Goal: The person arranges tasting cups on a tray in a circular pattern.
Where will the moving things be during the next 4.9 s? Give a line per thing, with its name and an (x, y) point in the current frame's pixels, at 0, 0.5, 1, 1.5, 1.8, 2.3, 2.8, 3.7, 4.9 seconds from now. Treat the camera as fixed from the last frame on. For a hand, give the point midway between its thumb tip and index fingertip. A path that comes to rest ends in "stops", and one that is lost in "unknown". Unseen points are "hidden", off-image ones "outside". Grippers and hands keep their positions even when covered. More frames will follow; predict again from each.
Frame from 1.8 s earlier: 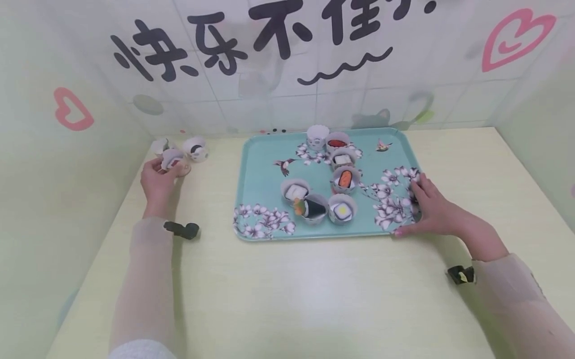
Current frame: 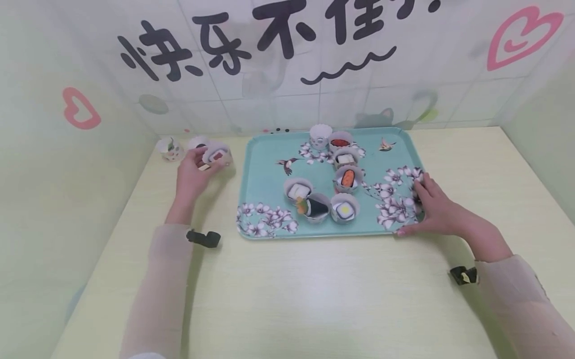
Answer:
paper cup with red-centered square sushi: (217, 157) (243, 162) (272, 170) (286, 172) (288, 174) stops
left hand: (207, 155) (233, 161) (262, 169) (276, 171) (278, 173) (276, 173) (259, 166) (213, 152) (192, 148)

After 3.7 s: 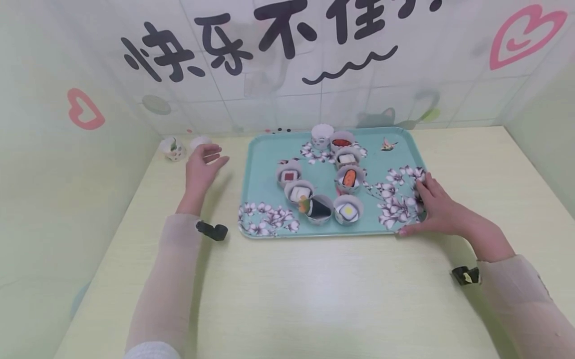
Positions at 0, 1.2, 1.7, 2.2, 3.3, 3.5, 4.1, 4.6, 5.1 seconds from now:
white paper cup with black-and-white sushi: (201, 145) (202, 147) (212, 145) (234, 142) (282, 153) (285, 155) stops
left hand: (215, 152) (194, 148) (204, 145) (225, 143) (274, 152) (275, 154) (268, 150) (249, 144) (204, 139)

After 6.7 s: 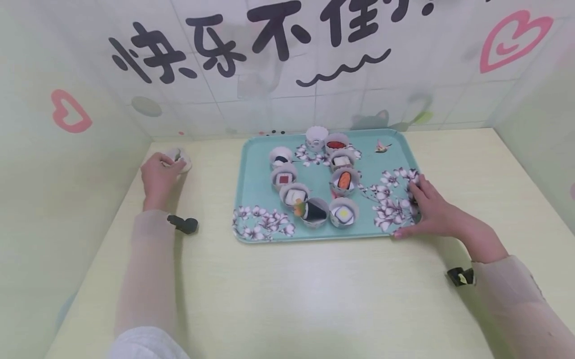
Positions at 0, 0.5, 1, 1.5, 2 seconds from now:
white paper cup with green-topped sushi: (178, 160) (205, 141) (255, 126) (292, 133) (297, 142)
left hand: (172, 163) (197, 141) (245, 123) (285, 128) (290, 140)

